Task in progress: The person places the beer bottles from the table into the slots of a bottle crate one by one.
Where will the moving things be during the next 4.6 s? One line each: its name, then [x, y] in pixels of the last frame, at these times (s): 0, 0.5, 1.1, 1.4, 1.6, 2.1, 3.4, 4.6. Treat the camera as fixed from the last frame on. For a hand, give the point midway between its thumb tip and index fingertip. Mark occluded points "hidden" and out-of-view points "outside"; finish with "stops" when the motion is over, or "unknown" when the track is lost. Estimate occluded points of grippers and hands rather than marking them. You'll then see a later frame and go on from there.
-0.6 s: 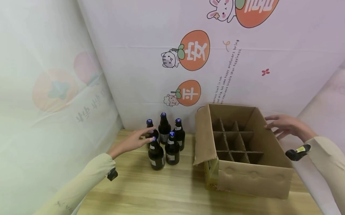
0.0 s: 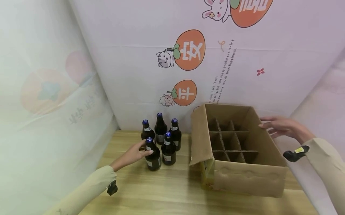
dark beer bottle with blue cap: [153, 156] [153, 156] [153, 156] [153, 156] [152, 155] [151, 156] [146, 136] [162, 102]
left hand: [156, 145] [157, 143] [157, 142] [156, 142] [155, 141] [153, 138] [148, 115] [164, 80]

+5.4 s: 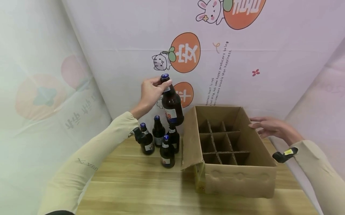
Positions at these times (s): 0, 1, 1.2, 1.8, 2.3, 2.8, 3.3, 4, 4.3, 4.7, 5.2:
dark beer bottle with blue cap: [171, 103] [197, 99] [199, 98] [204, 107] [205, 113] [205, 114] [205, 113] [204, 117] [205, 123] [204, 126] [203, 130]
left hand: [175, 80] [198, 76] [201, 74] [210, 84] [213, 96] [215, 97] [214, 96] [214, 102] [212, 114] [209, 119] [210, 126]

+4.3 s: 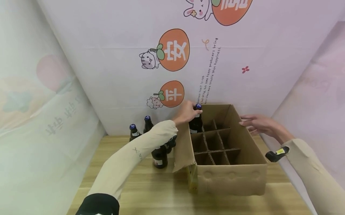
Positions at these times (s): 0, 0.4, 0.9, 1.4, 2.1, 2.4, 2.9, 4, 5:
dark beer bottle with blue cap: [196, 122] [196, 126] [195, 129] [195, 129] [193, 126] stops
left hand: [204, 112] [201, 118] [202, 125] [209, 127] [208, 119] [203, 116] [193, 113] [171, 130] [167, 138]

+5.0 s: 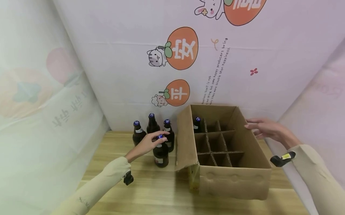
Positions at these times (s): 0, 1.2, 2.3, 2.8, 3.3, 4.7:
dark beer bottle with blue cap: [161, 153] [161, 153] [161, 152] [161, 153] [162, 154] [159, 128]
left hand: [171, 137] [167, 141] [165, 139] [165, 138] [164, 136] [164, 109]

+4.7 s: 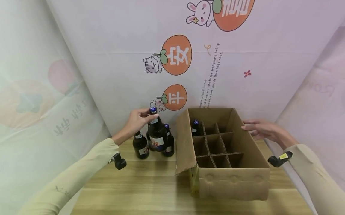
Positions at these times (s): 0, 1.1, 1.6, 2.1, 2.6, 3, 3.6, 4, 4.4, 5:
dark beer bottle with blue cap: [157, 131] [167, 104] [177, 97] [189, 96] [201, 104] [206, 109] [210, 115] [208, 115] [210, 116] [213, 115]
left hand: [161, 113] [169, 83] [176, 75] [189, 73] [205, 82] [213, 90] [218, 96] [216, 96] [221, 97] [226, 98]

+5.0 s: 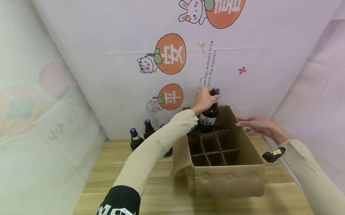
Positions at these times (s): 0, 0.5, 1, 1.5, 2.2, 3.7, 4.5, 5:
dark beer bottle with blue cap: [209, 113] [208, 118] [207, 123] [206, 128] stops
left hand: [222, 95] [220, 103] [215, 112] [213, 125] [213, 125] [186, 105] [157, 114] [144, 122]

